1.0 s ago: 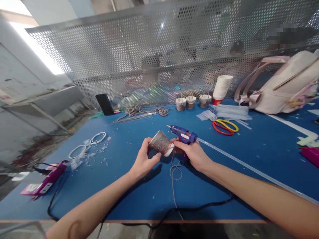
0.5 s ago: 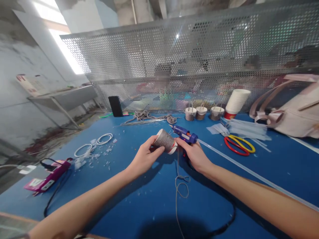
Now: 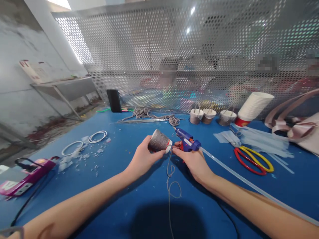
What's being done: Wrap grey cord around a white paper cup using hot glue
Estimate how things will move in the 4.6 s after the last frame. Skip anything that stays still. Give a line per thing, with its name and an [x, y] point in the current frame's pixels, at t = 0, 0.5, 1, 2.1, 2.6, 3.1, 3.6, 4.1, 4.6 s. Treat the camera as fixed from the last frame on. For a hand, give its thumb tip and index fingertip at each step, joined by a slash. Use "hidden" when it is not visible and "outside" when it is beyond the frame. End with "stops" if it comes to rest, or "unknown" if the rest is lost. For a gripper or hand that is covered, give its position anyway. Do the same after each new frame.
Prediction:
paper cup wrapped in grey cord: [160, 142] [159, 143] [154, 141] [158, 145] [157, 146] [158, 147] stops
blue hot glue gun: [187, 141] [185, 147] [191, 154] [184, 166] [187, 163] [188, 164] [189, 162] [190, 161] [189, 164]
left hand: [167, 150]/[161, 143] [165, 149]/[159, 146] [159, 151]/[154, 147] [159, 155]/[156, 149] [161, 156]/[158, 149] [160, 157]/[159, 150] [160, 158]/[158, 150] stops
right hand: [173, 147]/[174, 145] [170, 155]/[173, 154] [183, 158]/[187, 163] [177, 170]/[182, 174] [179, 166]/[188, 173] [180, 167]/[191, 174] [181, 166]/[191, 174] [183, 165]/[190, 173] [182, 168]/[188, 175]

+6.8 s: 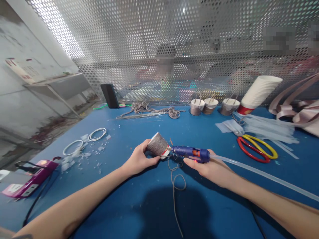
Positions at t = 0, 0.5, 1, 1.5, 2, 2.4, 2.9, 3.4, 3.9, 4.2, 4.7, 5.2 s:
paper cup wrapped in grey cord: [159, 145] [158, 146] [156, 144] [157, 149] [164, 157] [164, 156] [163, 155] [162, 156] [164, 161] stops
blue hot glue gun: [191, 154] [193, 147] [190, 134] [194, 137] [189, 144] [193, 134] [197, 138] stops
length of grey cord: [175, 181] [175, 181] [175, 181] [175, 181] [175, 181] [175, 181] [175, 181] [174, 192] [175, 196] stops
left hand: [161, 157]/[161, 146] [160, 157]/[159, 147] [158, 155]/[156, 147] [160, 159]/[157, 152] [167, 169]/[162, 162] [166, 168]/[162, 160] [165, 167]/[160, 159] [165, 168]/[158, 162] [168, 175]/[163, 166] [167, 173]/[161, 169] stops
right hand: [186, 159]/[193, 168] [186, 154]/[198, 165] [185, 137]/[187, 141] [206, 149]/[213, 151] [186, 152]/[187, 152] [196, 134]/[197, 144] [180, 163]/[179, 153] [175, 169]/[173, 172] [176, 169]/[175, 174] [176, 171]/[175, 176] stops

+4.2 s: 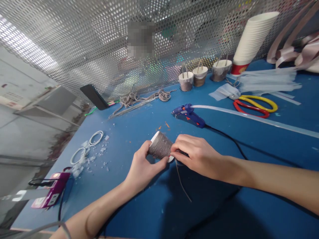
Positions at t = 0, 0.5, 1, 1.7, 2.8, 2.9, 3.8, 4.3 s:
left hand: [166, 155]/[160, 153] [165, 156]/[160, 153] [166, 156]/[159, 153] [166, 156]/[160, 153] [152, 148]/[156, 151] [153, 146]/[157, 144] [163, 153]/[155, 138] [163, 154]/[156, 138]
right hand: [173, 151]/[175, 156] [174, 151]/[177, 156] [174, 151]/[176, 156] [172, 150]/[175, 153] [169, 156]/[168, 146] [170, 154]/[170, 145] [174, 149]/[172, 146] [174, 151]/[173, 155]

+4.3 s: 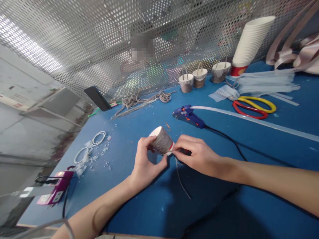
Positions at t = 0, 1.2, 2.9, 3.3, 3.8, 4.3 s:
paper cup wrapped in grey cord: [162, 141] [164, 143] [157, 137] [160, 138] [157, 136] [156, 136]
length of grey cord: [178, 171] [177, 173] [188, 142] stops
left hand: [164, 154]/[156, 138] [165, 155]/[159, 139] [157, 145]/[152, 141] [162, 148]/[156, 140] [159, 147]/[152, 139] [161, 146]/[153, 136]
right hand: [174, 150]/[173, 155] [174, 150]/[174, 155] outside [215, 121]/[214, 125] [200, 120]/[198, 111] [185, 124]/[189, 133]

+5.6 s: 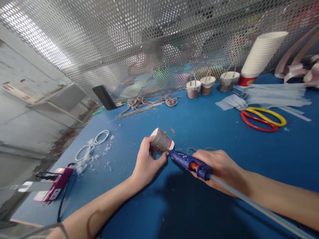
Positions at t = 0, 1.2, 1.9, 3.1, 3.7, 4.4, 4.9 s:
blue hot glue gun: [191, 165] [197, 155] [197, 157] [201, 120] [195, 143] [198, 134] [201, 97]
right hand: [194, 167]/[195, 168] [194, 159]/[200, 162] [194, 160]/[201, 165] [197, 124]/[196, 125] [214, 143]/[224, 155] [209, 138]/[198, 129] [196, 99]/[199, 107]

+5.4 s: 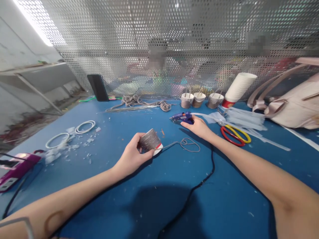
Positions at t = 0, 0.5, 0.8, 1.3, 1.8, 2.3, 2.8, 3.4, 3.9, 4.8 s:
paper cup wrapped in grey cord: [151, 141] [155, 141] [156, 138] [155, 143] [157, 145] stops
length of grey cord: [186, 143] [186, 143] [194, 145] [165, 150] [166, 152] [166, 152] [166, 152] [166, 152] [166, 152] [196, 145]
left hand: [153, 150]/[151, 140] [158, 149]/[155, 139] [158, 147]/[154, 138] [161, 150]/[156, 141] [161, 153]/[158, 144] [162, 153]/[157, 145] [161, 154]/[155, 149] [161, 153]/[153, 151] [162, 154]/[152, 150] [159, 153]/[152, 150]
right hand: [182, 122]/[184, 119] [169, 154]/[167, 139] [162, 152]/[166, 142] [166, 150]/[163, 152] [167, 149]/[168, 154] [168, 151]/[168, 154] [167, 151]/[168, 154] [168, 149]/[169, 155] [168, 151]/[169, 154] [165, 151]/[167, 144]

